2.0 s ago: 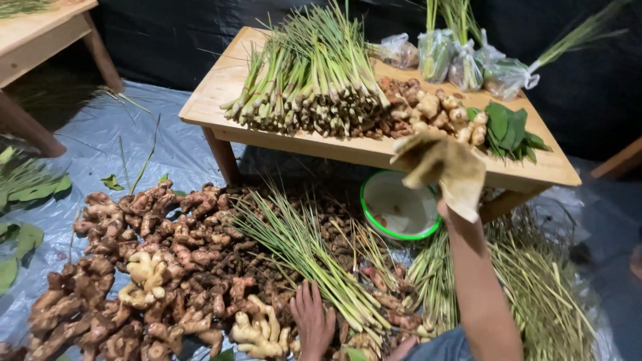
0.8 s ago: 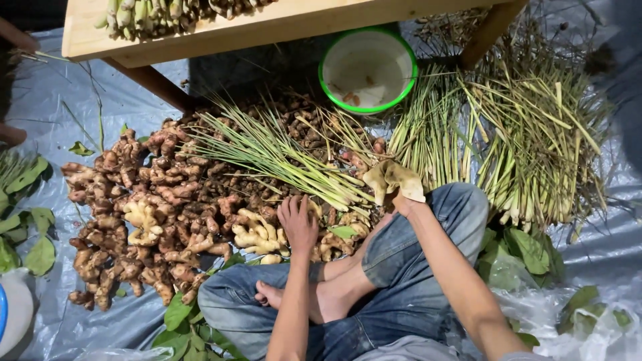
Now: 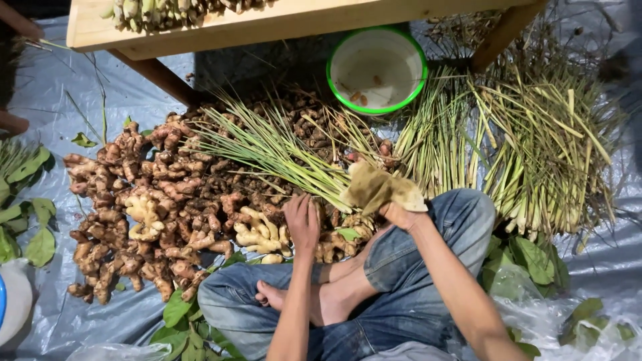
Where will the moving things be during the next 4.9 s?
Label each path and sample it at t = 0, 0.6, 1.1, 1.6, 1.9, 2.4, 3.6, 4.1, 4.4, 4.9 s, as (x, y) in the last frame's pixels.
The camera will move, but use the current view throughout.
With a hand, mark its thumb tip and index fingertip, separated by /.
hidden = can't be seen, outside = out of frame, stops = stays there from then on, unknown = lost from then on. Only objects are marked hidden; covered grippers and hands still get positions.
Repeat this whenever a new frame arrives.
stained yellowish cloth: (381, 189) (323, 223) (334, 219) (329, 217) (301, 219) (304, 215) stops
lemongrass stalk: hidden hidden hidden hidden hidden hidden (255, 167) (268, 161) (284, 154) (259, 171)
left hand: (313, 204)/(313, 196) (286, 213)/(320, 204) (316, 220)/(328, 216) (320, 220)/(319, 212) (293, 212)/(293, 205) (295, 213)/(296, 205) (303, 212)/(301, 203) (313, 210)/(306, 204) (305, 207)/(301, 208) (311, 209)/(308, 205)
right hand: (397, 180)/(398, 184) (349, 193)/(339, 197) (339, 189)/(337, 190) (341, 178)/(338, 182) (349, 198)/(347, 192) (343, 209)/(349, 199) (315, 227)/(318, 224) (318, 221)/(321, 221) (331, 207)/(329, 208) (317, 219)/(320, 212)

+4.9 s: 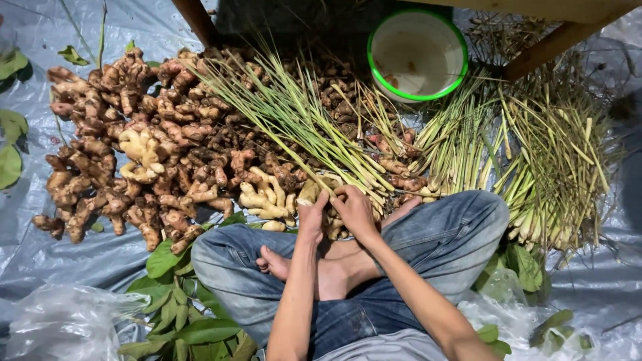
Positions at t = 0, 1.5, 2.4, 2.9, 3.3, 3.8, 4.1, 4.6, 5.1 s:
stained yellowish cloth: (315, 192) (315, 190) (315, 187) (318, 186) (317, 189) (300, 171) (293, 164) (260, 148) (240, 164)
lemongrass stalk: (276, 139) (280, 139) (280, 136) (271, 136) (265, 143) (281, 158) (291, 163) (345, 172) (399, 135)
left hand: (324, 189)/(319, 185) (325, 188)/(319, 184) (324, 186)/(319, 182) (322, 188)/(318, 185) (307, 182)/(314, 183) (279, 152)/(293, 159) (270, 146)/(286, 151) (234, 135)/(247, 135) (217, 157)/(222, 147)
right hand: (332, 201)/(335, 194) (331, 200)/(334, 195) (330, 199)/(335, 194) (328, 202)/(332, 195) (335, 217)/(339, 209) (359, 218)/(359, 209) (372, 218)/(373, 210) (444, 203)/(447, 194) (510, 199)/(513, 193)

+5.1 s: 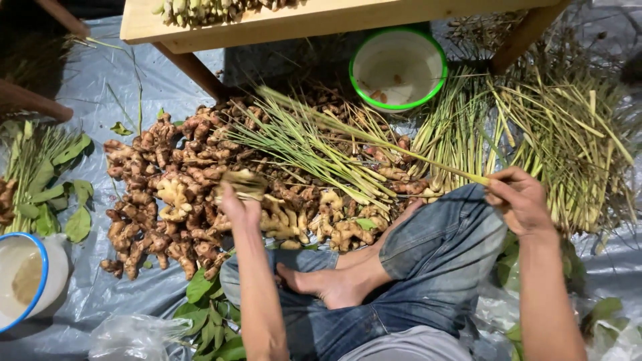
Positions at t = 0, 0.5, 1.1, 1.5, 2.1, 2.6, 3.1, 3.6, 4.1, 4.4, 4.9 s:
stained yellowish cloth: (243, 185) (349, 196) (327, 180) (329, 158) (360, 141) (316, 161) (310, 168) (309, 176) (308, 167) (304, 171) (306, 173)
lemongrass stalk: (376, 140) (328, 155) (264, 149) (227, 122) (284, 91) (248, 120) (259, 134) (260, 112) (257, 142) (262, 139) (261, 125)
left hand: (223, 181)/(226, 172) (328, 179)/(346, 166) (313, 165)/(315, 158) (310, 146)/(311, 138) (344, 128)/(350, 117) (303, 151)/(312, 147) (298, 160)/(302, 155) (312, 167)/(316, 164) (299, 169)/(301, 167) (301, 162)/(304, 161) (300, 162)/(301, 166)
right hand: (492, 184)/(494, 178) (420, 184)/(423, 178) (364, 221)/(366, 224) (353, 246)/(367, 250) (414, 250)/(427, 268) (389, 211)/(391, 215) (339, 175)/(335, 179) (315, 178)/(323, 171) (315, 187)/(318, 180) stops

